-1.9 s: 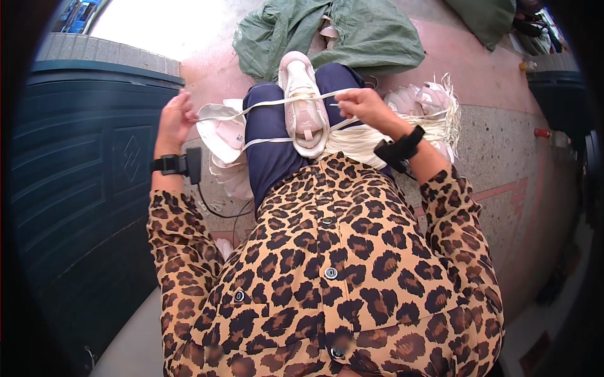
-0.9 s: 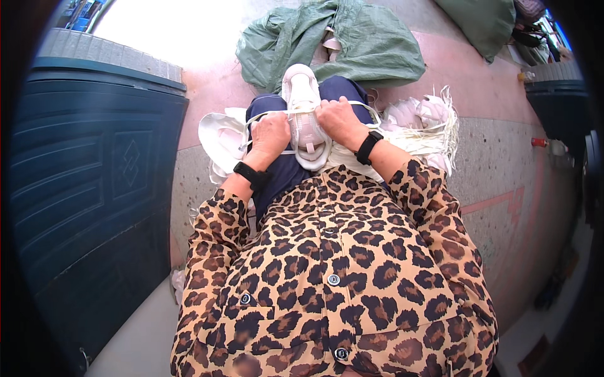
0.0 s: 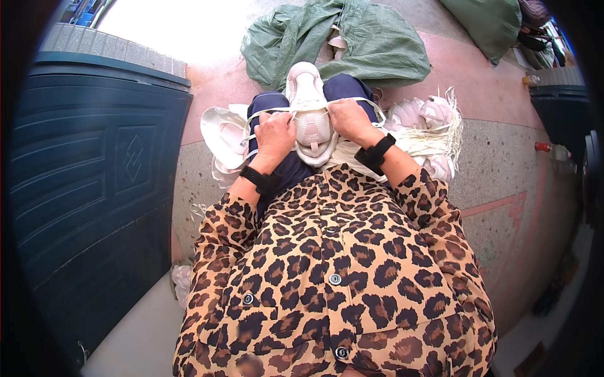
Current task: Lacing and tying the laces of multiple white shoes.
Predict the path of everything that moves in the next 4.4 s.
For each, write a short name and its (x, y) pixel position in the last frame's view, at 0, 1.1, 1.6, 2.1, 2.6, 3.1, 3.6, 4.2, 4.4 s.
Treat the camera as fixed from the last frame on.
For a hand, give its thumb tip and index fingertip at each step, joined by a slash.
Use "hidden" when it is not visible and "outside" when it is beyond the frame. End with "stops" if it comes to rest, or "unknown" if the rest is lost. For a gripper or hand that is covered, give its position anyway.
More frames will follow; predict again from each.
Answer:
white shoelace: (308, 105) (315, 104) (307, 101) (305, 106) (319, 111) (309, 111) stops
left hand: (296, 125)/(291, 120) (302, 92)/(302, 91) (288, 109)/(286, 111) (266, 102)/(266, 101) (306, 100)/(304, 105) (122, 67)/(126, 83) (296, 114)/(294, 116) (304, 121)/(304, 123) (307, 118)/(307, 121)

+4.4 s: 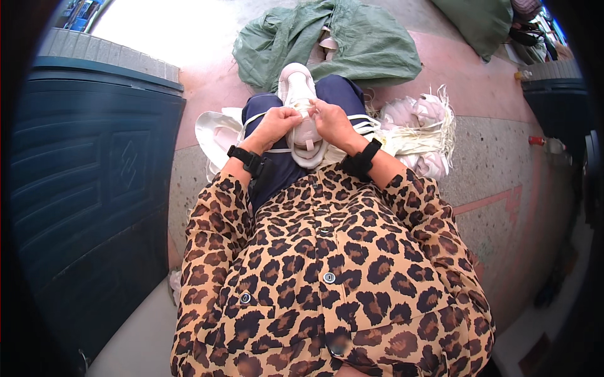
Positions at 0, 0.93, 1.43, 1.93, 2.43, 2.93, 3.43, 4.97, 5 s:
white shoelace: (302, 107) (302, 110) (299, 114) (298, 113) (302, 113) (303, 112) (302, 114) (314, 113) (315, 113)
left hand: (301, 118)/(302, 121) (293, 129)/(288, 134) (306, 132)/(304, 136) (304, 129)/(303, 129) (295, 115)/(301, 102) (239, 111)/(241, 109) (137, 142)/(139, 141) (306, 113)/(307, 108) (306, 113)/(307, 107)
right hand: (315, 113)/(311, 101) (325, 114)/(324, 116) (313, 115)/(312, 114) (308, 118)/(304, 112) (304, 115)/(300, 110) (353, 94)/(348, 94) (458, 105)/(452, 103) (339, 83)/(334, 89) (341, 83)/(337, 91)

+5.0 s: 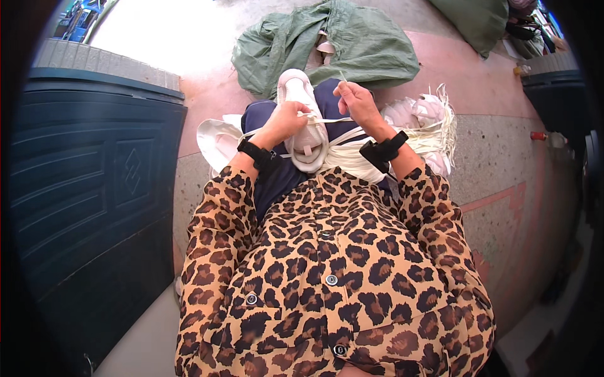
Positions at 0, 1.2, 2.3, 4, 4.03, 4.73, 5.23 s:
white shoelace: (313, 119) (299, 118) (295, 112) (299, 119) (299, 119) (306, 120) (306, 118)
left hand: (305, 119)/(306, 113) (119, 98)/(131, 89) (292, 123)/(290, 118) (131, 90)/(139, 84) (144, 96)/(150, 88) (287, 135)/(284, 135) (292, 130)/(289, 132)
right hand: (338, 88)/(334, 96) (313, 105)/(318, 100) (309, 123)/(306, 114) (315, 113)/(314, 105) (318, 112)/(319, 106) (335, 127)/(334, 127) (328, 130)/(327, 128)

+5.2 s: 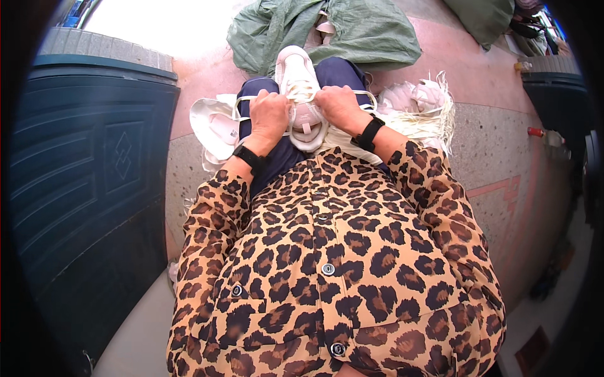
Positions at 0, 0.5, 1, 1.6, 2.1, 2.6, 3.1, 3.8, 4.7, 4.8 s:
white shoelace: (301, 92) (302, 93) (319, 89) (312, 76) (317, 89) (296, 92) (297, 90) (297, 90) (296, 97) (297, 99)
left hand: (286, 105)/(283, 107) (290, 111)/(285, 111) (330, 86)/(327, 66) (323, 59)/(313, 43) (301, 77)/(302, 65) (273, 100)/(272, 102) (276, 100)/(274, 105) (276, 101)/(275, 106) (282, 93)/(280, 89) (292, 86)/(290, 82)
right hand: (324, 106)/(323, 104) (331, 106)/(329, 101) (326, 107)/(325, 105) (314, 113)/(314, 110) (488, 47)/(471, 36) (300, 113)/(296, 116) (292, 114)/(292, 112) (295, 111)/(297, 109) (421, 7)/(397, 28) (407, 4)/(381, 18)

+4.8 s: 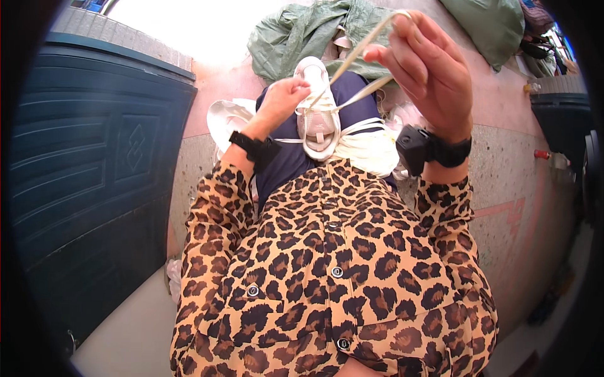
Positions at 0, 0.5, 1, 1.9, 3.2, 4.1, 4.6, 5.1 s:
white and pink shoe: (316, 109) (319, 109) (319, 109) (318, 107) (310, 98) (310, 105) (312, 103) (317, 95)
white shoelace: (315, 105) (319, 102) (317, 108) (318, 105) (303, 100) (311, 103) (314, 105) (322, 102)
white and pink shoe: (226, 121) (226, 121) (226, 121) (226, 121) (226, 121) (226, 121) (221, 125) (191, 98)
left hand: (309, 95)/(308, 91) (285, 63)/(290, 63) (280, 111)/(284, 116) (298, 122)/(298, 122) (294, 128)/(292, 126) (219, 108)/(203, 101) (217, 126)/(208, 127) (213, 101)/(213, 109)
right hand: (418, 21)/(395, 32) (439, 12)/(426, 11) (348, 122)/(345, 119) (350, 122)/(351, 123) (317, 124)/(321, 124) (371, 87)/(373, 81) (335, 112)/(332, 107) (220, 139)/(227, 127)

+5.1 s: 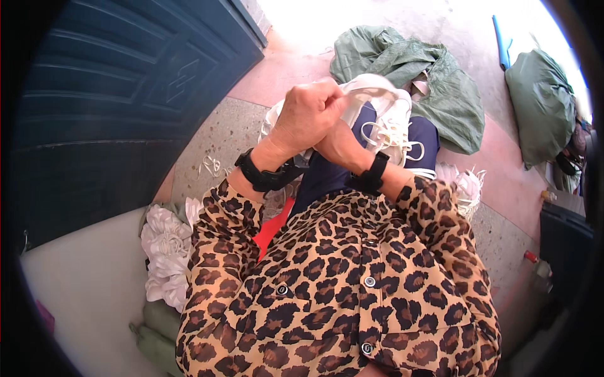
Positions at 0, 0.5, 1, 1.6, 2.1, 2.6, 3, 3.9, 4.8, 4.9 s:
white and pink shoe: (361, 98) (374, 120) (418, 144) (402, 144) (413, 138) (410, 139) (406, 142) (446, 145) stops
white shoelace: hidden hidden hidden hidden hidden hidden hidden (445, 162) (392, 159) (392, 156)
left hand: (327, 95)/(321, 101) (282, 133)/(274, 142) (386, 176)/(398, 157) (363, 179)/(370, 176) (372, 173)/(384, 168) (382, 143)/(373, 133) (379, 157)/(374, 144) (437, 169)/(432, 170) (391, 160)/(390, 165) (395, 156)/(393, 157)
right hand: (306, 129)/(313, 121) (355, 146)/(351, 132) (435, 139)/(424, 131) (399, 156)/(378, 157) (411, 156)/(407, 152) (398, 159)/(407, 149) (393, 170)/(402, 159) (457, 168)/(460, 164) (395, 155)/(385, 166) (392, 157)/(384, 169)

